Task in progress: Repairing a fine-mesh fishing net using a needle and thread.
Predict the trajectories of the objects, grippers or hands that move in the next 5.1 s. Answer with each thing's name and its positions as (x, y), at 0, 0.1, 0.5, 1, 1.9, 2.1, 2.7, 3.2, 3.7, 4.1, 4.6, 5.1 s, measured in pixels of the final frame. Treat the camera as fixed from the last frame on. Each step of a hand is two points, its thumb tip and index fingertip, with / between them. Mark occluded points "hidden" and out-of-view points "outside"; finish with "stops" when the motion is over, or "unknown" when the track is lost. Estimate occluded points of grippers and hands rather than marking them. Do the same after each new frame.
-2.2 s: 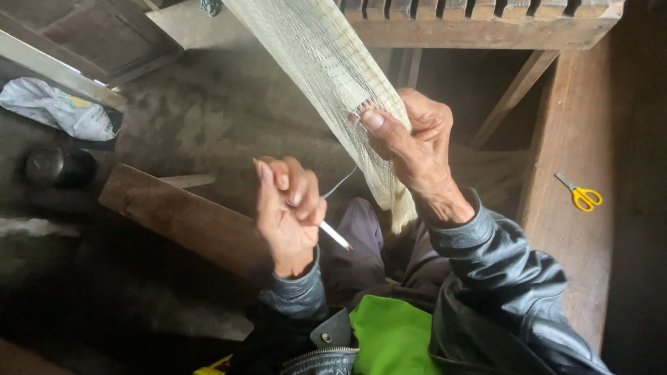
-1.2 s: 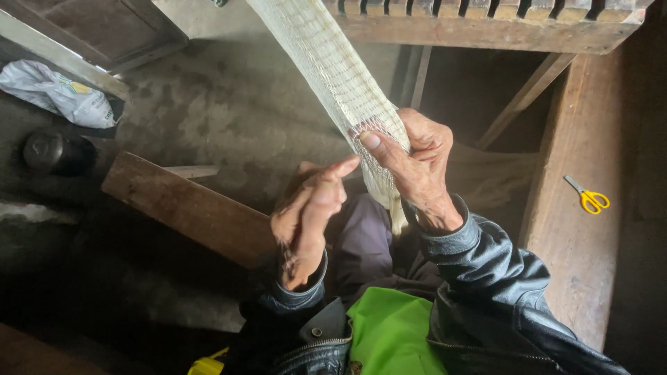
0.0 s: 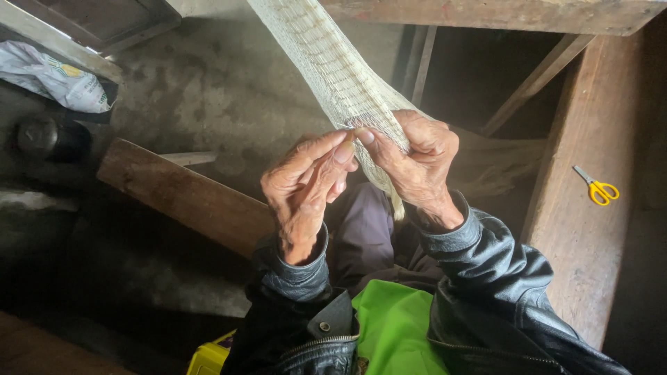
right hand: (361, 135)/(371, 136) (359, 135)/(368, 135) (363, 135)/(372, 135) (357, 138)/(367, 136) (358, 133)/(369, 132) (358, 135)/(366, 134) (352, 139)/(361, 138) (355, 136)/(363, 135) (342, 136)/(351, 132) (342, 135)/(348, 133) (356, 143)/(362, 144) (356, 141)/(367, 140)

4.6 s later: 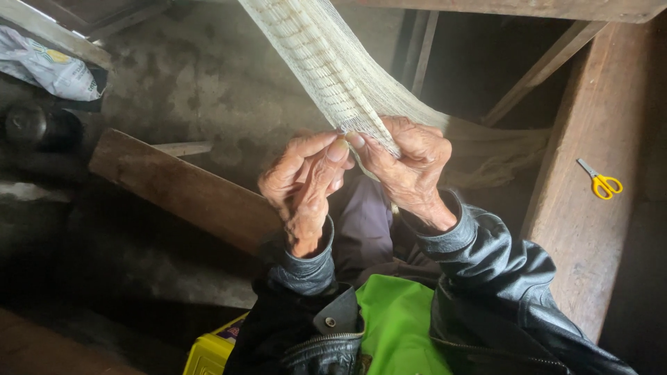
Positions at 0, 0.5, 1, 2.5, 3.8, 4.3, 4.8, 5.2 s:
right hand: (356, 138)/(362, 139) (356, 136)/(368, 136) (357, 139)/(369, 138) (353, 142)/(362, 142) (354, 142)/(364, 139) (340, 141)/(350, 136) (330, 143)/(338, 141) (333, 142)/(342, 144)

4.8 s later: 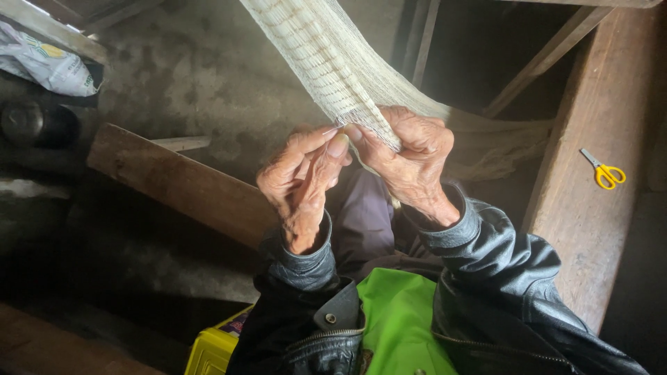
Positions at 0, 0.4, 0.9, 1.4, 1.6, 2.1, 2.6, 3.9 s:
cream fine-mesh fishing net: (336, 73) (335, 72) (334, 76) (337, 77) (349, 74) (348, 69) stops
left hand: (341, 139)/(341, 127) (339, 145)/(339, 131) (335, 138)/(334, 125) (333, 141)/(331, 124) (343, 147)/(338, 128) (364, 146)/(357, 128) (356, 135)/(348, 119) (352, 133)/(346, 117)
right hand: (330, 130)/(337, 128) (332, 129)/(341, 131) (338, 133)/(344, 130) (348, 129)/(350, 118) (359, 119)/(362, 104) (348, 115)/(359, 101) (360, 123)/(368, 116) (359, 119)/(367, 110)

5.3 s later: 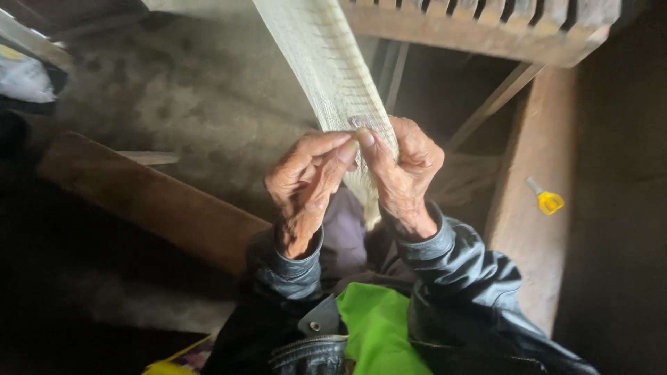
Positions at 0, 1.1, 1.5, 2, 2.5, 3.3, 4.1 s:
cream fine-mesh fishing net: (336, 83) (330, 101) (326, 107) (329, 108) (328, 108) (331, 109) (342, 105)
left hand: (354, 146)/(352, 129) (357, 168)/(353, 141) (347, 160)/(347, 138) (351, 158)/(349, 139) (352, 161)/(350, 139) (349, 174)/(346, 153) (322, 177)/(321, 161)
right hand: (359, 135)/(361, 125) (373, 134)/(382, 127) (369, 139)/(376, 126) (373, 136)/(383, 123) (371, 139)/(379, 125) (370, 141)/(371, 134) (391, 138)/(381, 125)

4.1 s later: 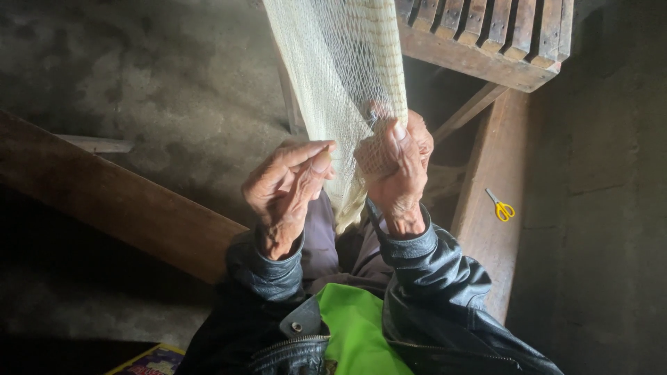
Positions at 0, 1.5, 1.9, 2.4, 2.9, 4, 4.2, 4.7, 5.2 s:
cream fine-mesh fishing net: (347, 92) (349, 88) (367, 93) (392, 96) (431, 113) (312, 100) (332, 99) (354, 96) (378, 80)
white netting needle: hidden (324, 157) (334, 146) (346, 133) (328, 170) (249, 192) (261, 196) (275, 195) hidden
left hand: (324, 161)/(325, 144) (311, 103)/(309, 112) (356, 73)/(359, 64) (344, 62)/(338, 41) (325, 118)/(319, 117) (209, 153)/(201, 149) (222, 158)/(214, 154) (244, 155)/(238, 155) (344, 149)/(328, 114)
right hand: (393, 128)/(383, 115) (412, 165)/(411, 86) (412, 79)/(410, 51) (479, 73)/(477, 36) (611, 43)/(603, 88) (402, 106)/(411, 93) (433, 108)/(445, 109) (454, 104)/(456, 107) (440, 109)/(444, 109)

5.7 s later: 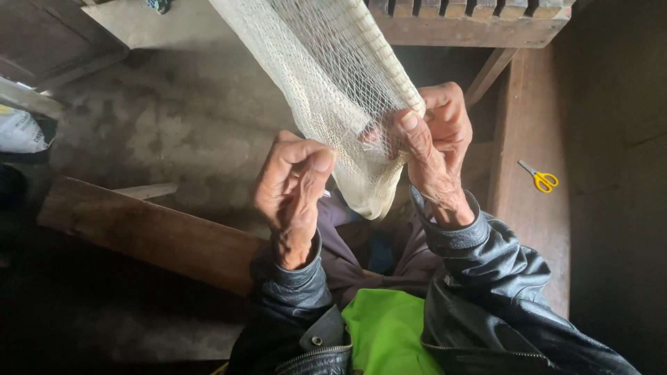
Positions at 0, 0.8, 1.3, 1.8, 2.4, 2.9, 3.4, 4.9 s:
cream fine-mesh fishing net: (342, 92) (346, 95) (356, 94) (359, 90) (357, 88) (369, 80) (365, 91) (365, 84)
white netting needle: hidden (334, 194) (343, 182) hidden hidden hidden hidden (340, 188)
left hand: (329, 155)/(327, 145) (314, 155)/(316, 150) (300, 155)/(318, 164) (353, 179)/(335, 129) (332, 153)/(341, 111) (364, 106)/(357, 95) (360, 144)/(343, 121) (265, 120)/(305, 129)
right hand: (410, 112)/(416, 112) (383, 123)/(418, 126) (387, 116)/(432, 122) (391, 116)/(436, 120) (390, 126)/(431, 125) (398, 130)/(439, 130) (398, 129)/(441, 130) (409, 116)/(446, 123)

